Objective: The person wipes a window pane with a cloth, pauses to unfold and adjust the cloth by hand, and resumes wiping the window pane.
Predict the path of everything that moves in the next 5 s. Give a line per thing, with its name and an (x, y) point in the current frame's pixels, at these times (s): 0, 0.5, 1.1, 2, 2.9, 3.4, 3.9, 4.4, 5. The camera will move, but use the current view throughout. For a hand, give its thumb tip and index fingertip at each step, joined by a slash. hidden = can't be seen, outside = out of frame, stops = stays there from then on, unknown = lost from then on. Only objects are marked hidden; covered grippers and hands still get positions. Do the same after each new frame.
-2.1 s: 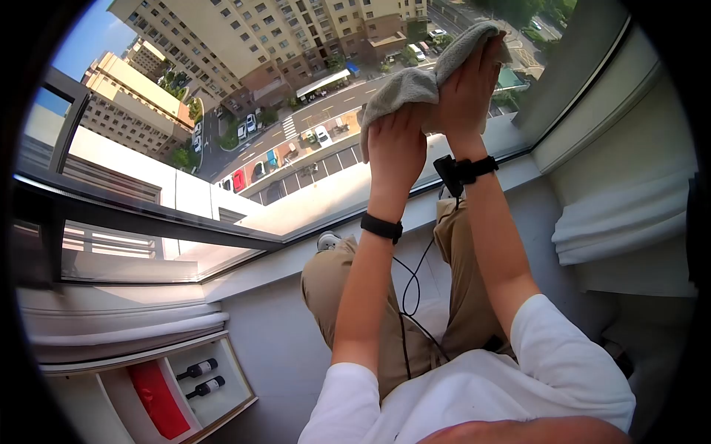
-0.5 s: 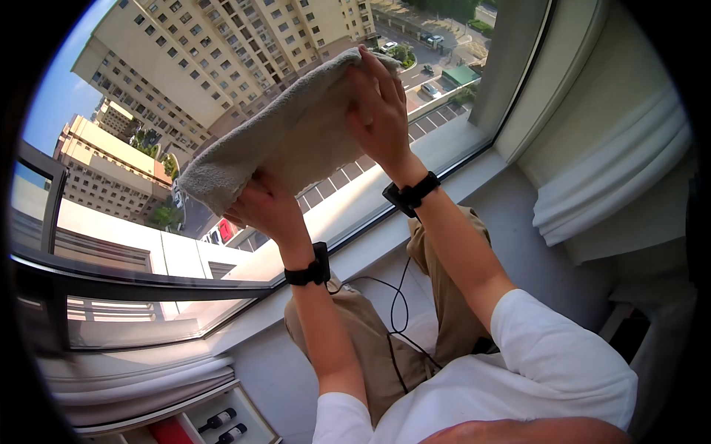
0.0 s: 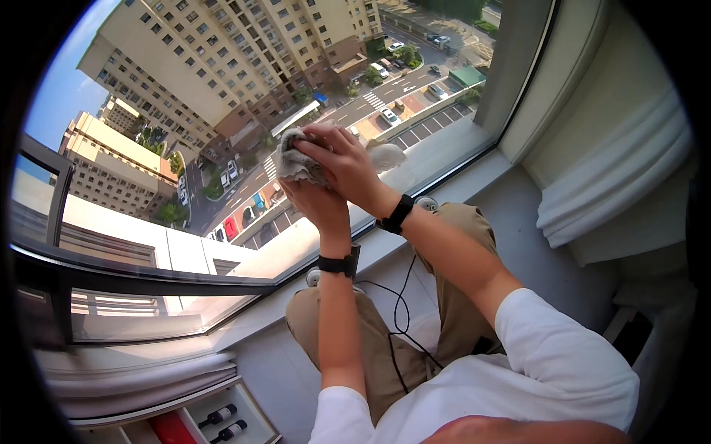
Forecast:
grey cleaning cloth: (302, 159) (311, 147) (299, 155) (258, 115) outside hidden hidden hidden (67, 219)
left hand: (332, 158)/(292, 146) (317, 163)/(280, 148) (297, 164)/(276, 155) (248, 126)/(207, 121) unknown
right hand: (320, 159)/(297, 136) (324, 138)/(329, 98) (319, 145)/(324, 103) (283, 90)/(312, 33) unknown

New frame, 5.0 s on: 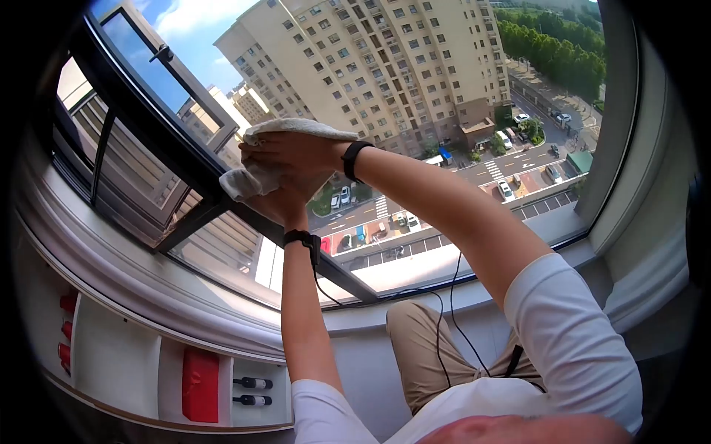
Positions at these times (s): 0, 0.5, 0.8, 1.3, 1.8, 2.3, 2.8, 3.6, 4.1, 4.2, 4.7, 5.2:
grey cleaning cloth: (278, 161) (417, 28) (452, 85) (469, 136) (406, 142) (406, 203) (481, 214) (468, 230) (460, 210) (463, 215) (471, 231) (456, 205)
left hand: (277, 171)/(257, 162) (397, 15)/outside (428, 65)/(405, 35) (450, 125)/(434, 93) (393, 155)/(381, 135) (397, 217)/(370, 210) (463, 233)/(456, 217) (470, 247)/(463, 231) (447, 225)/(439, 218) (452, 230)/(443, 221) (480, 252)/(473, 239) (440, 218)/(430, 206)
right hand: (277, 168)/(246, 154) outside (466, 48)/(460, 15) (485, 115)/(493, 83) (412, 123)/(411, 87) (413, 200)/(391, 185) (492, 203)/(499, 183) (470, 233)/(468, 215) (488, 204)/(494, 184) (485, 208)/(494, 190) (475, 234)/(476, 216) (477, 202)/(483, 180)

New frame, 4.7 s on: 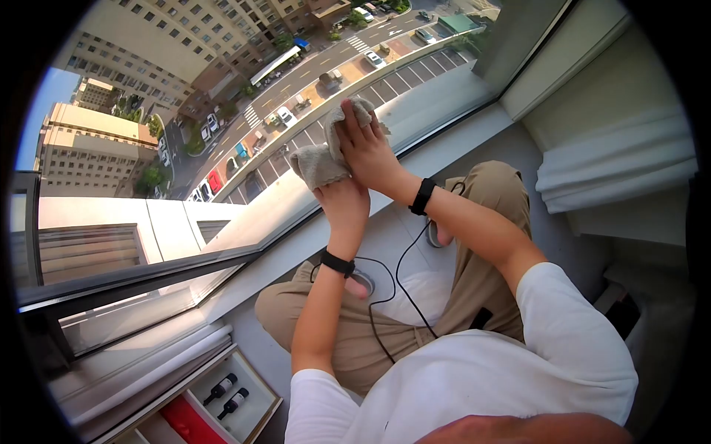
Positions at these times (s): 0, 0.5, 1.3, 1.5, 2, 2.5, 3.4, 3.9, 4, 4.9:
grey cleaning cloth: (333, 148) (284, 128) (290, 134) (277, 131) (280, 156) (255, 171) (234, 180) (242, 171) (242, 169) (228, 182)
left hand: (359, 173)/(342, 156) (265, 160)/(242, 146) (277, 161)/(249, 147) (264, 156)/(234, 145) (274, 163)/(247, 152) (275, 166)/(246, 153) (262, 175)/(240, 165) (271, 166)/(246, 155) (276, 165)/(247, 152) (275, 166)/(236, 155)
right hand: (341, 151)/(333, 123) (324, 106)/(325, 64) (314, 114)/(324, 57) (315, 91)/(325, 31) (472, 75)/outside (599, 257)/(636, 125) (600, 179)/(589, 78) (595, 198)/(579, 83) (596, 203)/(578, 83) unknown

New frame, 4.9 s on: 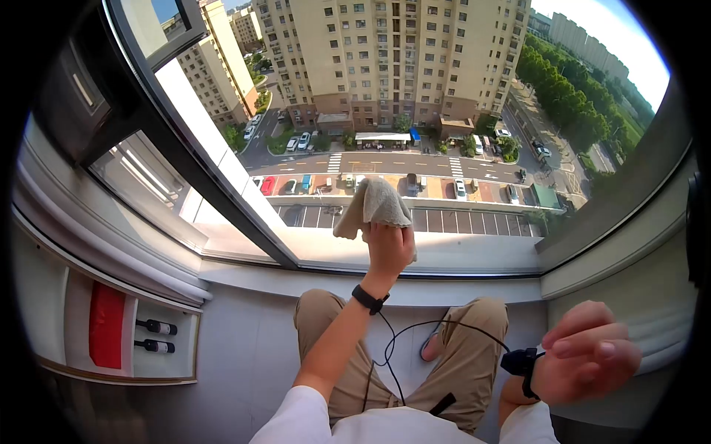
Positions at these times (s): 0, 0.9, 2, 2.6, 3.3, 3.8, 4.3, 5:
grey cleaning cloth: (375, 206) (428, 25) hidden outside (495, 72) hidden outside (480, 1)
left hand: (408, 222)/(396, 198) (468, 14)/outside unknown

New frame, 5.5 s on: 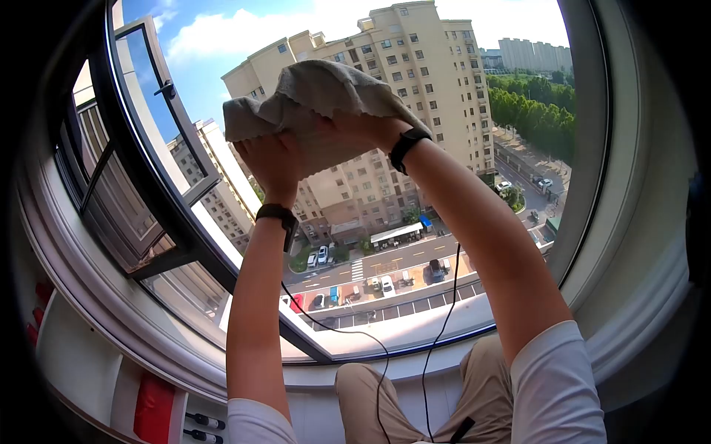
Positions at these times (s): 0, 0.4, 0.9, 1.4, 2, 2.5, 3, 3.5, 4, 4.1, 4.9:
grey cleaning cloth: (317, 113) (528, 103) (528, 159) (299, 140) (356, 183) (400, 201) (396, 220) (404, 219) (409, 274) (402, 261) (392, 270)
left hand: (282, 128)/(263, 106) (529, 104)/(515, 69) (523, 165)/(525, 136) (283, 164)/(271, 149) (329, 201)/(300, 184) (378, 195)/(368, 171) (380, 204)/(370, 185) (390, 232)/(380, 213) (406, 280)/(393, 265) (398, 273)/(387, 258) (377, 278)/(369, 270)
right hand: (313, 118)/(320, 96) (539, 116)/(544, 109) (535, 162)/(540, 146) (309, 155)/(305, 131) (356, 201)/(367, 152) (400, 176)/(411, 146) (405, 183)/(414, 161) (411, 225)/(420, 197) (410, 278)/(419, 258) (411, 266)/(419, 247) (411, 266)/(417, 249)

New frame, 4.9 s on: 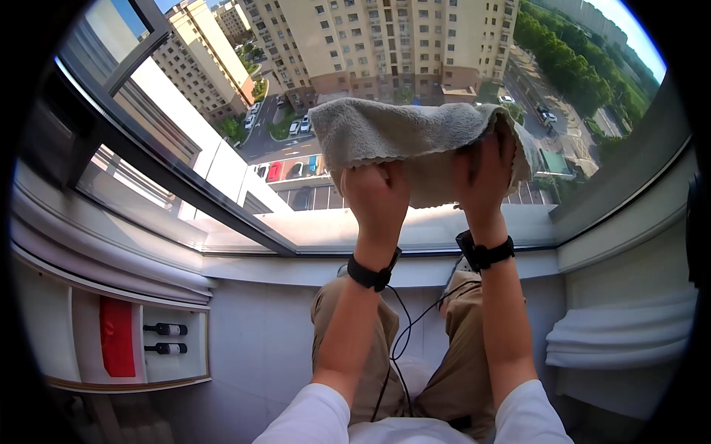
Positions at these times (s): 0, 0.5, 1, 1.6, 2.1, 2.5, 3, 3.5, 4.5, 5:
grey cleaning cloth: (422, 144) (433, 161) (445, 164) (443, 176) (447, 170) (436, 156) (506, 109) (589, 177) (392, 148) (423, 151)
left hand: (390, 153)/(379, 137) (398, 148)/(398, 151) (413, 157)/(418, 162) (408, 155)/(409, 171) (407, 154)/(404, 158) (361, 140)/(367, 138) (464, 119)/(434, 85) (598, 204)/(601, 180) (391, 157)/(369, 130) (444, 173)/(429, 141)
right hand: (459, 146)/(477, 119) (472, 146)/(479, 134) (467, 148)/(465, 133) (445, 170)/(447, 165) (450, 170)/(456, 160) (459, 161)/(471, 133) (528, 119)/(545, 99) (572, 169)/(584, 177) (426, 169)/(428, 147) (439, 171)/(444, 143)

